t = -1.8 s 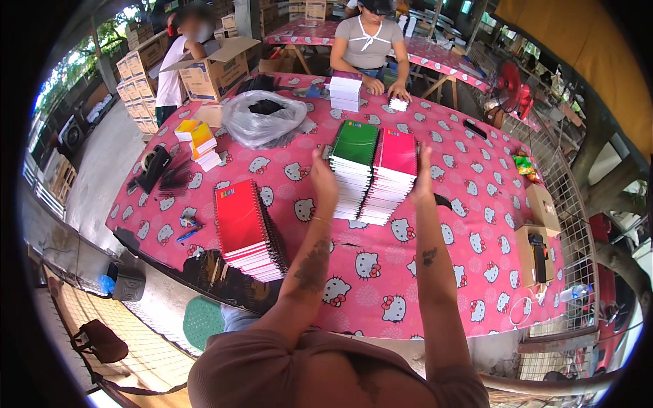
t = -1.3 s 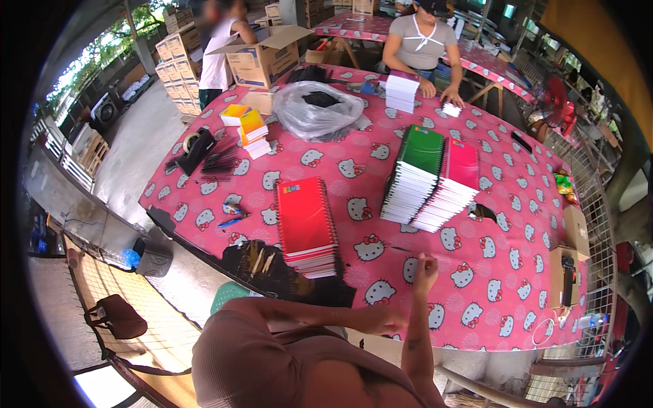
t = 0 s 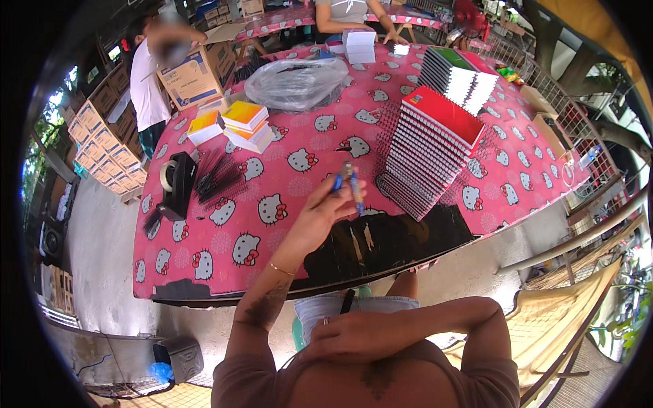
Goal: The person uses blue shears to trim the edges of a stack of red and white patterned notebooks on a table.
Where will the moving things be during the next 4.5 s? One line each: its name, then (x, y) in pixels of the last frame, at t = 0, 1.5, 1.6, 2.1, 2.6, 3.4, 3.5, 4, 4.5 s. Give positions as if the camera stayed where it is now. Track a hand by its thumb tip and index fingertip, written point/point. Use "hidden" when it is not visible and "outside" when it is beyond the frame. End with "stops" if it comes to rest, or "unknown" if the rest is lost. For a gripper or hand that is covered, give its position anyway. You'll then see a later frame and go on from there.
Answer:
blue-handled shears: (348, 184) (336, 148) (373, 159) (411, 164) (414, 172) (410, 167) (412, 174) (410, 169) (407, 170)
left hand: (342, 187)/(353, 171) (333, 143)/(342, 136) (368, 156)/(380, 146) (407, 154)/(419, 157) (413, 166)/(423, 167) (412, 165)/(421, 167) (411, 170)/(421, 171) (415, 169)/(422, 173) (406, 166)/(413, 170)
right hand: (333, 362)/(309, 356) (519, 171)/(514, 163) (483, 125)/(467, 112) (398, 129)/(395, 123) (395, 124)/(393, 119) (392, 118)/(394, 117) (383, 105)/(388, 107) (391, 133)/(403, 125) (395, 141)/(403, 128)

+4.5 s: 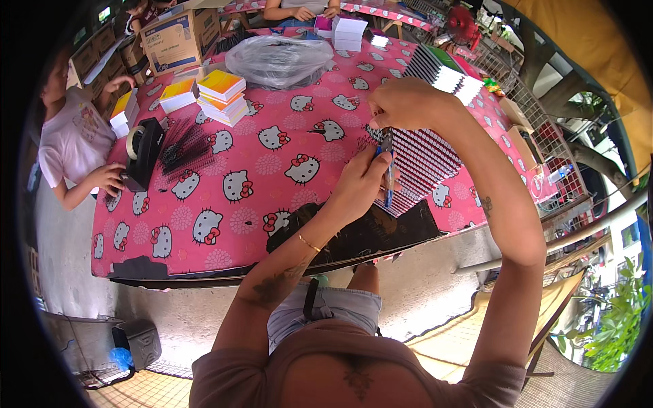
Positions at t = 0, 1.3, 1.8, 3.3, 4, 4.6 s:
blue-handled shears: (386, 156) (379, 164) (377, 168) (367, 183) (335, 193) (351, 110)
left hand: (386, 152)/(391, 158) (383, 158)/(387, 164) (381, 163)/(385, 167) (368, 175)/(374, 177) (344, 191)/(346, 187) (364, 110)/(362, 106)
right hand: (377, 126)/(387, 115) (373, 131)/(380, 122) (370, 141)/(377, 127) (332, 130)/(330, 125) (393, 180)/(393, 169) (500, 169)/(492, 161)

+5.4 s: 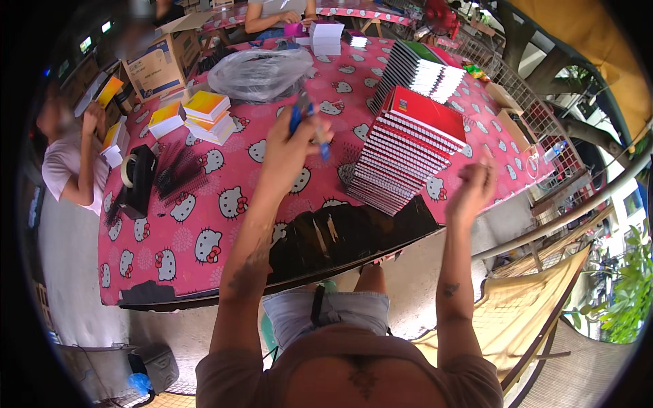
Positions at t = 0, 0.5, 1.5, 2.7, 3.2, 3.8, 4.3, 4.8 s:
blue-handled shears: (307, 120) (363, 183) (360, 186) (356, 192) (355, 193) (357, 202) stops
left hand: (319, 119)/(326, 114) (357, 171)/(366, 178) (363, 177)/(367, 183) (358, 180)/(362, 186) (357, 183)/(361, 187) (356, 190)/(361, 196) (355, 194)/(360, 201) (354, 195)/(358, 203)
right hand: (478, 154)/(474, 143) (336, 149)/(339, 134) (351, 152)/(349, 144) (348, 158)/(344, 156) (347, 159)/(342, 156) (342, 161)/(341, 159) (341, 167)/(337, 162) (341, 171)/(337, 167)

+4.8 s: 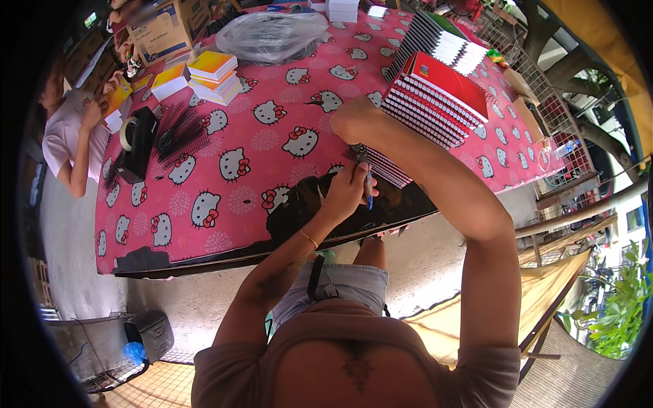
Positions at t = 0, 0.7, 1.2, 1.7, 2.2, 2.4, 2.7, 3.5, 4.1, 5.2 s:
blue-handled shears: (366, 174) (362, 172) (362, 173) (358, 176) (360, 178) (360, 179) (360, 178) (358, 182) (361, 186) (327, 176)
left hand: (364, 162)/(368, 171) (364, 162)/(367, 171) (362, 163)/(366, 172) (360, 165)/(365, 174) (359, 162)/(366, 173) (359, 166)/(366, 174) (359, 163)/(365, 173) (359, 168)/(364, 178) (357, 168)/(362, 180) (332, 177)/(322, 173)
right hand: (352, 137)/(348, 132) (353, 140)/(349, 135) (351, 142)/(347, 137) (348, 144)/(346, 140) (352, 150)/(346, 145) (353, 150)/(348, 145) (352, 150)/(348, 144) (352, 151)/(347, 146) (349, 153)/(346, 149) (318, 144)/(317, 137)

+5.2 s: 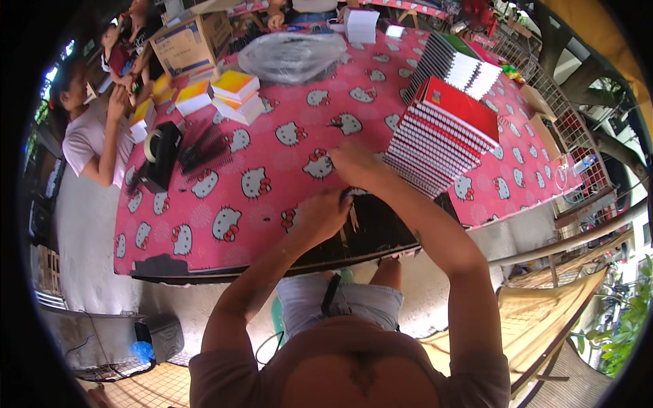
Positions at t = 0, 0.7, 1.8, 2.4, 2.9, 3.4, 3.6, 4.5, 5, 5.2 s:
blue-handled shears: (346, 198) (277, 177) (303, 179) (368, 141) (402, 146) (397, 151) (396, 149) (396, 129) (392, 133) (397, 143)
left hand: (351, 198)/(342, 195) (307, 117)/(327, 118) (319, 111)/(315, 98) (355, 138)/(366, 128) (387, 136)/(401, 139) (382, 139)/(393, 143) (381, 135)/(394, 141) (395, 136)/(393, 134) (404, 146)/(404, 118) (396, 152)/(394, 136)
right hand: (339, 166)/(338, 159) (327, 135)/(341, 118) (326, 199)/(327, 176) (439, 125)/(425, 78) (427, 122)/(412, 94) (426, 127)/(418, 100) stops

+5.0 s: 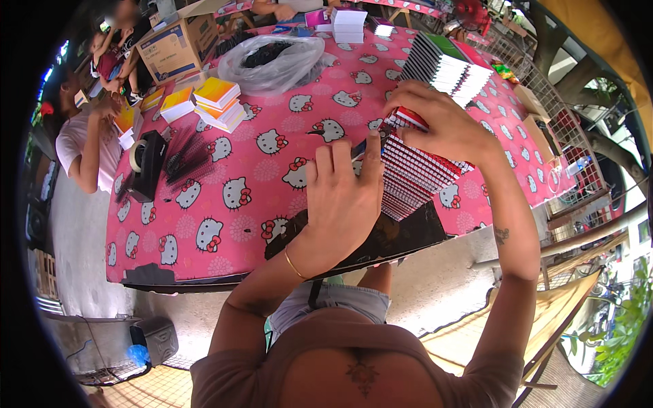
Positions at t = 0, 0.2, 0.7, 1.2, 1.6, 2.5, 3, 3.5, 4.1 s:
blue-handled shears: (361, 150) (369, 159) (360, 156) (361, 164) (361, 179) (363, 185) (354, 176) (355, 184) (354, 192)
left hand: (375, 163)/(374, 133) (367, 169)/(366, 150) (356, 164)/(356, 148) (358, 172)/(360, 156) (358, 175)/(360, 159) (348, 178)/(362, 177) (351, 182)/(354, 166) (355, 185)/(350, 170) (346, 185)/(354, 185)
right hand: (407, 132)/(393, 110) (405, 136)/(395, 111) (401, 146)/(392, 112) stops

